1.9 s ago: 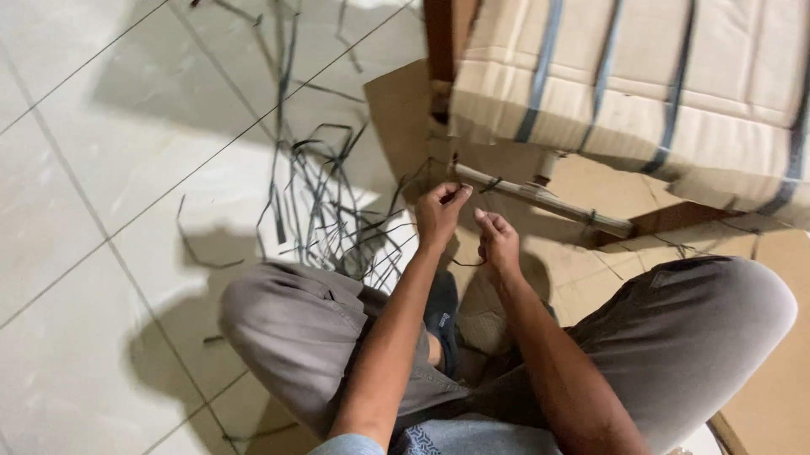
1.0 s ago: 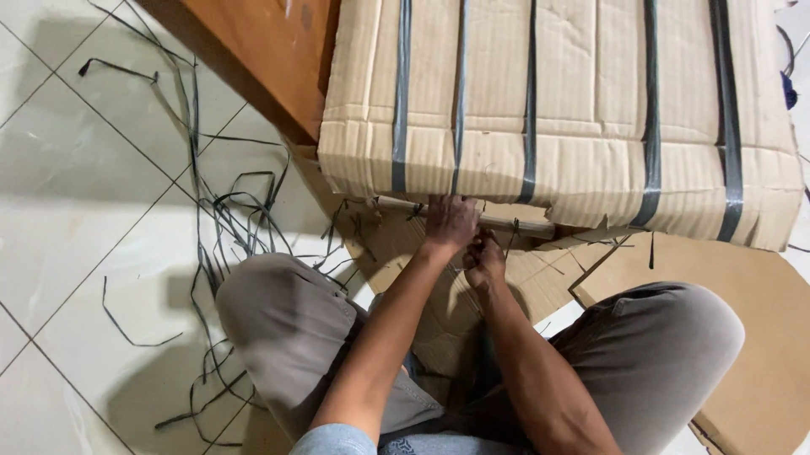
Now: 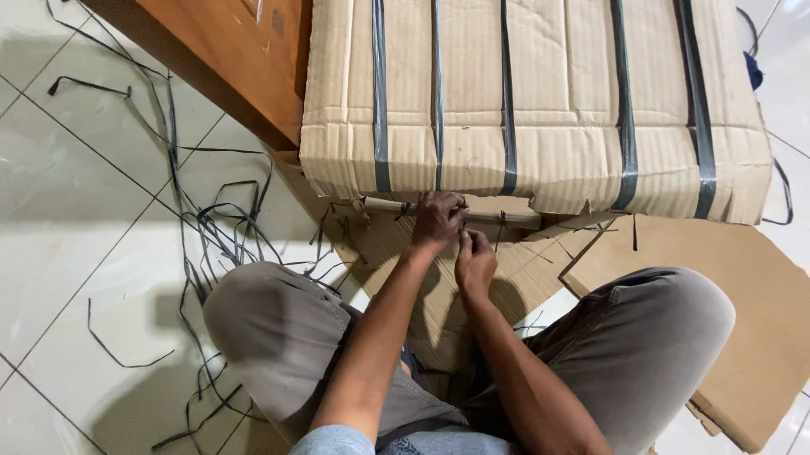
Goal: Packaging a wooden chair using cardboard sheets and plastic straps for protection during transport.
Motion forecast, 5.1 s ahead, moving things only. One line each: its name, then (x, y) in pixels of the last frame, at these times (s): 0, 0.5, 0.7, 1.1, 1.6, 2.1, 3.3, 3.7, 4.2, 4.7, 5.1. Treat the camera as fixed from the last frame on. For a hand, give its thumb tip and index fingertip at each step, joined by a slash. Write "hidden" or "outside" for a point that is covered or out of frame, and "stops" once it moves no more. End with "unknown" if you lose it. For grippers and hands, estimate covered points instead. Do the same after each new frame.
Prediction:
short black plastic strap: (464, 225) (470, 212) (473, 213) (480, 204) (469, 215) (468, 220) (475, 217) (474, 215) (466, 211) stops
right hand: (470, 232)/(464, 229) (467, 206)/(474, 207) (474, 195)/(474, 199) (498, 194)/(495, 205) (468, 234)/(468, 236) (461, 231)/(464, 220) (472, 221)/(476, 223) (477, 214)/(481, 214) (471, 217)/(468, 219) stops

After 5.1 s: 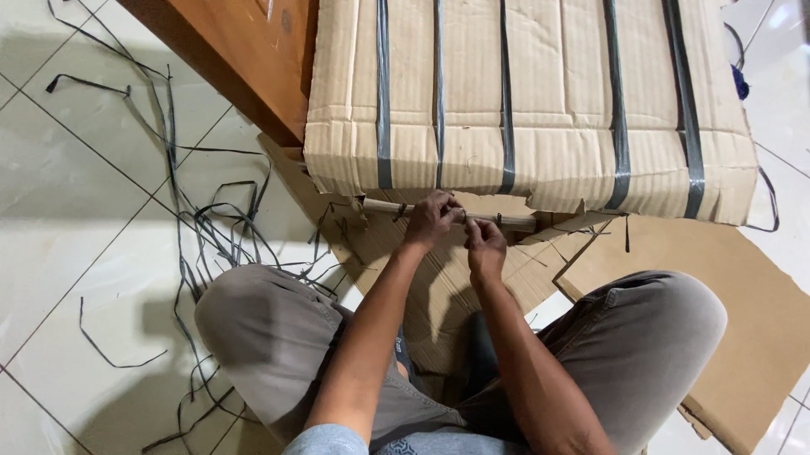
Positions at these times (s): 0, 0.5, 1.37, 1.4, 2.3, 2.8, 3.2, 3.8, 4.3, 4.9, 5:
right hand: (469, 220)/(469, 223) (467, 232)/(465, 235) (466, 234)/(463, 241) (464, 234)/(462, 241) (474, 221)/(475, 215) (462, 222)/(464, 218) (465, 219)/(465, 219) (466, 217)/(467, 220) (467, 218)/(473, 220) (463, 227)/(466, 230) (462, 223)/(467, 227)

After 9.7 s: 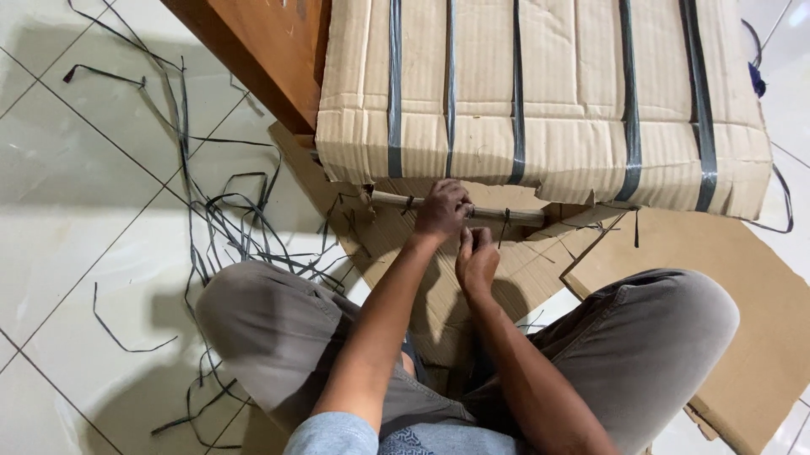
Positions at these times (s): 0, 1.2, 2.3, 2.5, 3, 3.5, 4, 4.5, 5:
short black plastic strap: (468, 215) (495, 237) stops
folded cardboard sheet with blue print: (725, 294) (725, 294) (725, 294) (725, 294) (725, 294) outside outside outside outside
left hand: (466, 205)/(465, 203) (455, 240)/(464, 228) (550, 313)/(556, 311) (533, 313)/(536, 311) (513, 328)/(517, 326) (522, 330)/(525, 328) (589, 321)/(592, 316) (667, 309)/(665, 309) (650, 295)/(653, 297)
right hand: (469, 229)/(468, 238) (464, 249)/(463, 251) (558, 319)/(554, 322) (577, 326)/(575, 328) (621, 339)/(604, 342) (663, 336)/(643, 336) (689, 342)/(687, 336) (658, 338)/(653, 325) (649, 352)/(643, 344)

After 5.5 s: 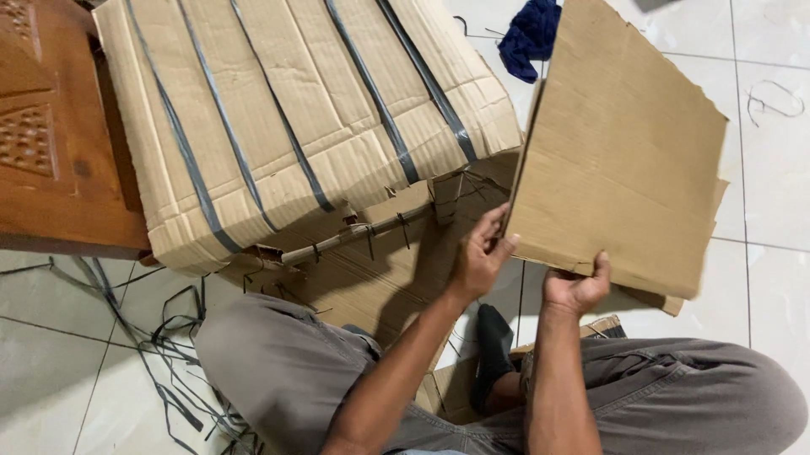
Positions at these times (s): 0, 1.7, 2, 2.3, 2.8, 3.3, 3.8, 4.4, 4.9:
folded cardboard sheet with blue print: (618, 158) (286, 31) (302, 61) outside hidden hidden hidden hidden hidden
left hand: (514, 237)/(506, 205) (185, 288)/(184, 259) (99, 256)/(126, 232) (69, 251)/(62, 228) unknown

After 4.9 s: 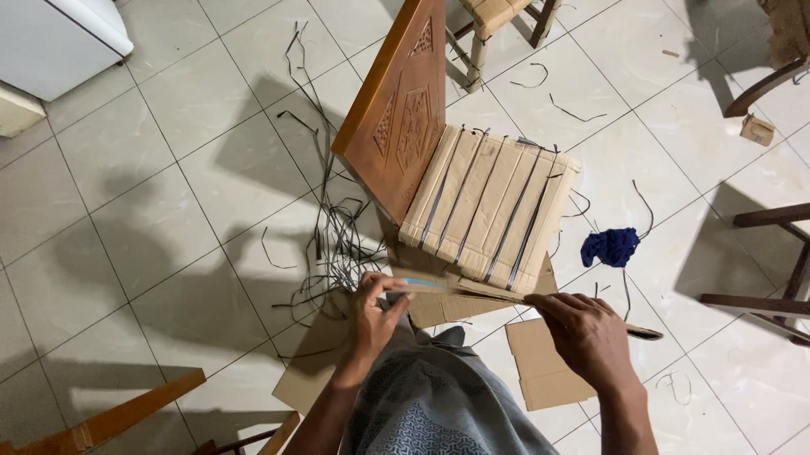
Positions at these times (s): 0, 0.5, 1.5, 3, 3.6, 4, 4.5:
folded cardboard sheet with blue print: (500, 297) (493, 293) (416, 209) (464, 290) (437, 293) (422, 286) (401, 290)
left hand: (410, 293)/(401, 281) (405, 304)/(398, 298) (362, 307)/(363, 288) (427, 371)/(420, 345) (464, 385)/(450, 321) (447, 355)/(431, 313) (340, 317)/(340, 311)
right hand: (540, 311)/(527, 301) (518, 299)/(513, 292) (524, 308)/(525, 300) (495, 309)/(509, 269) (472, 323)/(489, 281) (456, 331)/(472, 279) (452, 301)/(459, 243)

